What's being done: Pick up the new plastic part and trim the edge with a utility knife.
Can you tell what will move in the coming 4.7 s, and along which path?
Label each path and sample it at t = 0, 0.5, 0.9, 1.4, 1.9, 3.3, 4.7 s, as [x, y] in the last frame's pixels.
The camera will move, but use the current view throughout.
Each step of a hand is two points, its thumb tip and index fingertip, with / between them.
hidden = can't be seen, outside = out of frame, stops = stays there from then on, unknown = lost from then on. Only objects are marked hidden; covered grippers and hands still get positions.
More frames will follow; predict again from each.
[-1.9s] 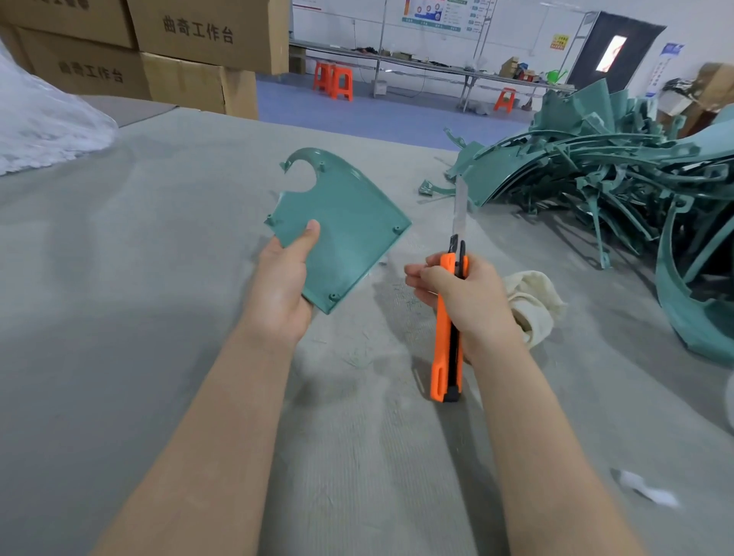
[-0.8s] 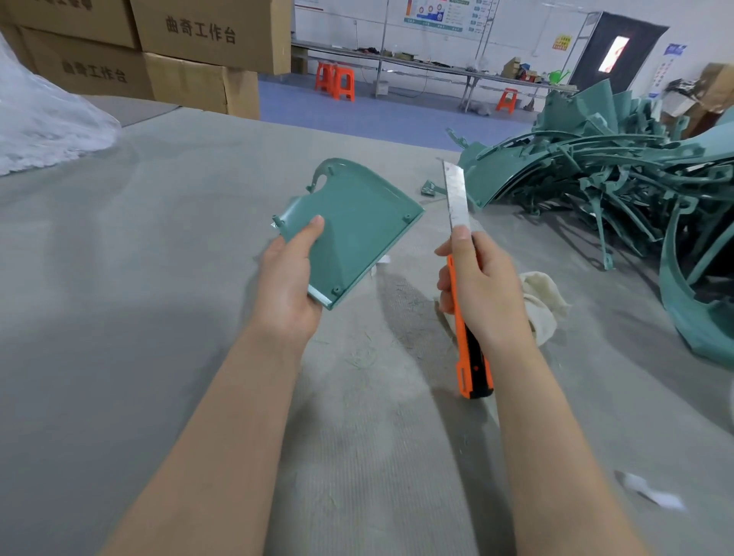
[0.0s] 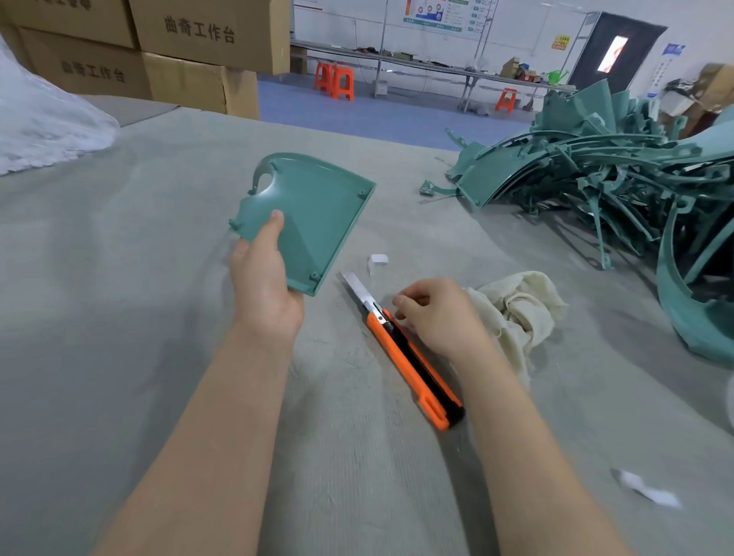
curved green plastic part: [307, 216] [312, 219] [313, 222] [313, 223] [311, 225] [316, 228] [345, 217]
orange utility knife: [407, 358] [409, 356] [402, 363] [406, 359] [357, 297] [429, 374] [448, 294]
left hand: [285, 213]/[287, 204] [289, 217]/[290, 207] [290, 220]/[291, 211] [290, 220]/[288, 212] [288, 221]/[287, 215] [294, 224]/[292, 216] [320, 213]/[327, 202]
right hand: [400, 295]/[391, 306] [405, 267]/[408, 297] [353, 304]/[377, 315] [398, 285]/[399, 308] [350, 305]/[369, 308] [425, 280]/[415, 281] [445, 229]/[433, 274]

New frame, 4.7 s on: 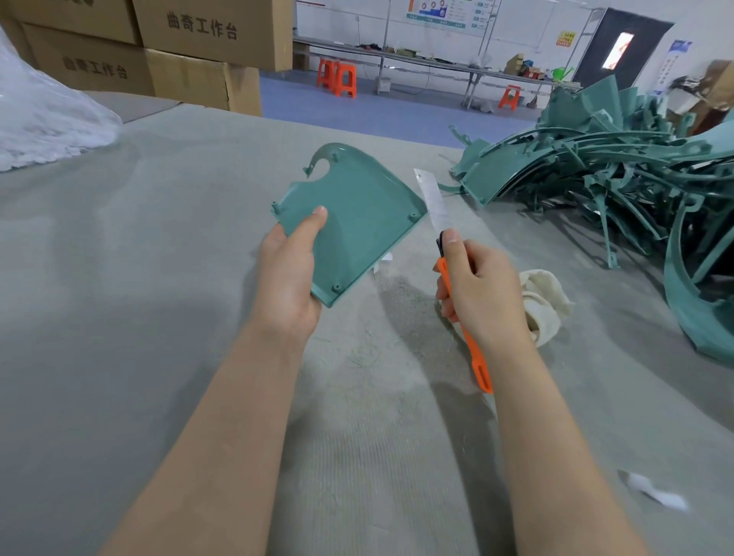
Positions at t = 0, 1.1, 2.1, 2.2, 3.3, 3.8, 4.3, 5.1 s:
curved green plastic part: [350, 214] [345, 220] [346, 222] [346, 222] [341, 217] [328, 214] [326, 211] [345, 211]
orange utility knife: [453, 292] [451, 298] [445, 287] [442, 286] [429, 287] [410, 290] [412, 294] [439, 288]
left hand: [324, 210]/[331, 199] [321, 214]/[324, 202] [322, 219]/[331, 217] [323, 219]/[331, 219] [314, 213]/[323, 207] [306, 212]/[317, 205] [302, 210]/[314, 205] [315, 207]/[325, 198]
right hand: [451, 227]/[438, 272] [446, 234]/[437, 279] [442, 226]/[431, 270] [438, 227]/[430, 274] [420, 236]/[418, 279] [391, 250]/[400, 291] [394, 247]/[398, 288] [437, 228]/[426, 274]

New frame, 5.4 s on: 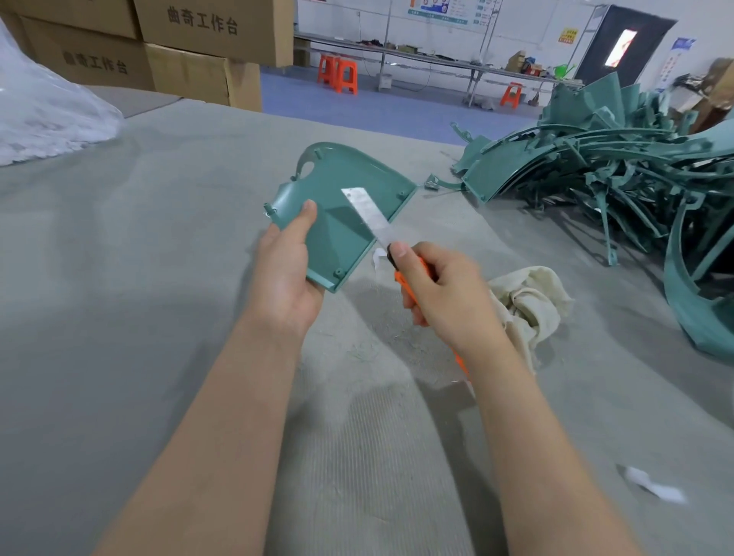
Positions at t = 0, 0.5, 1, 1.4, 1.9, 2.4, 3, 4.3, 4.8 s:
curved green plastic part: [337, 206] [326, 200] [341, 201] [332, 198] [351, 201] [329, 195] [368, 186] [349, 174] [365, 226]
orange utility knife: [411, 287] [410, 289] [435, 287] [413, 291] [453, 288] [398, 295] [443, 282] [480, 266] [480, 273]
left hand: [315, 203]/[326, 195] [303, 200]/[321, 193] [312, 199]/[323, 188] [311, 200]/[322, 184] [323, 197]/[335, 181] [299, 198]/[313, 188] [380, 205]/[383, 189] [373, 184]/[380, 175] [385, 204]/[400, 203]
right hand: [396, 239]/[399, 282] [392, 246]/[399, 287] [424, 232]/[424, 275] [396, 248]/[401, 287] [452, 227]/[438, 269] [377, 263]/[389, 299] [410, 242]/[423, 250] [514, 199]/[465, 228] [502, 209]/[462, 240]

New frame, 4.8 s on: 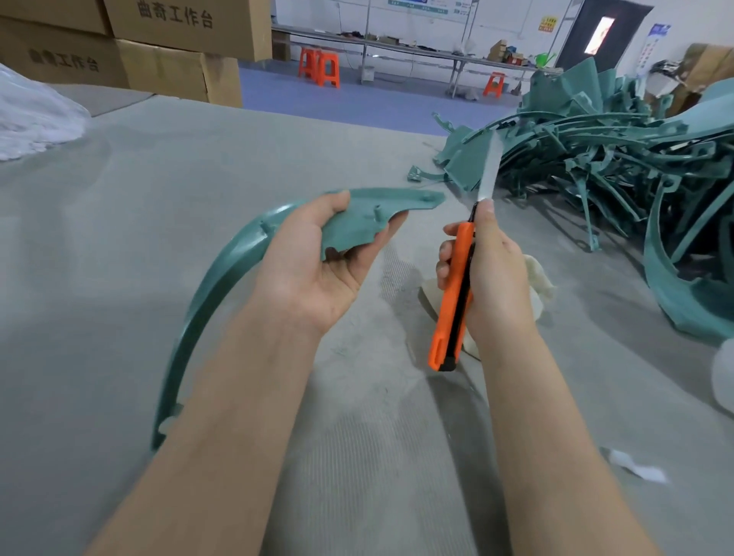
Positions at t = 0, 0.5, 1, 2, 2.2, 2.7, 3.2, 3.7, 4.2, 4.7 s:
curved green plastic part: [342, 220] [328, 239] [322, 237] [315, 225] [315, 225] [313, 226] [313, 222] [311, 222] [306, 224] [313, 225]
orange utility knife: [461, 264] [443, 293] [440, 291] [413, 276] [413, 274] [403, 270] [388, 279] [376, 283] [360, 286] [399, 276]
left hand: [361, 197]/[376, 195] [340, 225]/[354, 222] [337, 220]/[351, 215] [324, 209]/[331, 209] [326, 209]/[329, 207] [322, 209]/[325, 206] [319, 208]/[326, 204] [315, 206]/[321, 208] [311, 207]/[325, 203] [319, 210]/[327, 206]
right hand: [481, 198]/[442, 231] [441, 227]/[419, 259] [432, 225]/[412, 260] [415, 215]/[399, 253] [414, 213]/[401, 251] [399, 214]/[389, 250] [383, 222]/[371, 259] [367, 227]/[354, 268] [350, 233]/[344, 280] [394, 213]/[375, 250]

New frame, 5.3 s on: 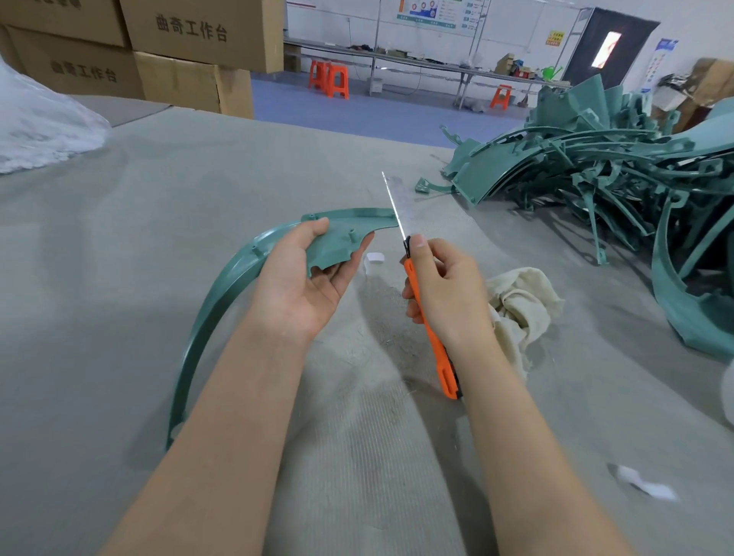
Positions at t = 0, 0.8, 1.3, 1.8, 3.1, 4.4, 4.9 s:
curved green plastic part: [328, 238] [321, 236] [321, 232] [320, 212] [307, 201] [294, 198] [293, 198]
orange utility knife: [419, 292] [376, 299] [414, 298] [442, 291] [438, 288] [420, 282] [417, 280]
left hand: [339, 222]/[339, 222] [325, 222]/[332, 220] [324, 219]/[326, 218] [345, 224]/[348, 219] [330, 210]/[336, 202] [321, 208]/[320, 201] [322, 210]/[318, 201]
right hand: [417, 233]/[402, 266] [367, 243]/[356, 285] [409, 228]/[386, 258] [448, 225]/[417, 254] [438, 225]/[413, 258] [422, 225]/[410, 264] [419, 225]/[409, 265]

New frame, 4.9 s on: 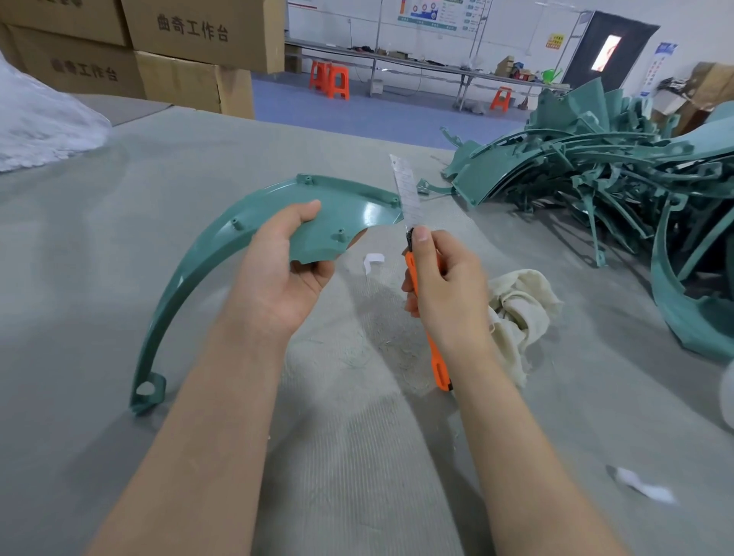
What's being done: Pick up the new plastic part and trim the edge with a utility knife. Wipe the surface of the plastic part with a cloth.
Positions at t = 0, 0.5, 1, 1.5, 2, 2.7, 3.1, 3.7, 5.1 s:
curved green plastic part: [294, 198] [293, 199] [291, 198] [290, 200] [291, 199] [296, 215] [301, 216] [332, 218] [357, 213]
orange utility knife: [417, 281] [413, 281] [383, 287] [361, 290] [421, 283] [422, 353] stops
off-white cloth: [521, 314] [521, 314] [521, 314] [521, 314] [521, 314] [496, 317] [456, 243] [414, 253] [465, 261]
left hand: [323, 210]/[318, 201] [323, 211]/[321, 201] [321, 207]/[327, 200] [318, 208]/[327, 211] [320, 208]/[319, 200] [334, 220]/[332, 216] [340, 221]/[339, 217] [377, 234]/[383, 227] [399, 237]/[406, 230]
right hand: [419, 226]/[409, 266] [413, 225]/[400, 264] [382, 233]/[370, 275] [358, 240]/[344, 281] [427, 224]/[398, 248] [455, 298]/[483, 277] [476, 224]/[471, 197] [435, 228]/[413, 224] [474, 227]/[444, 239]

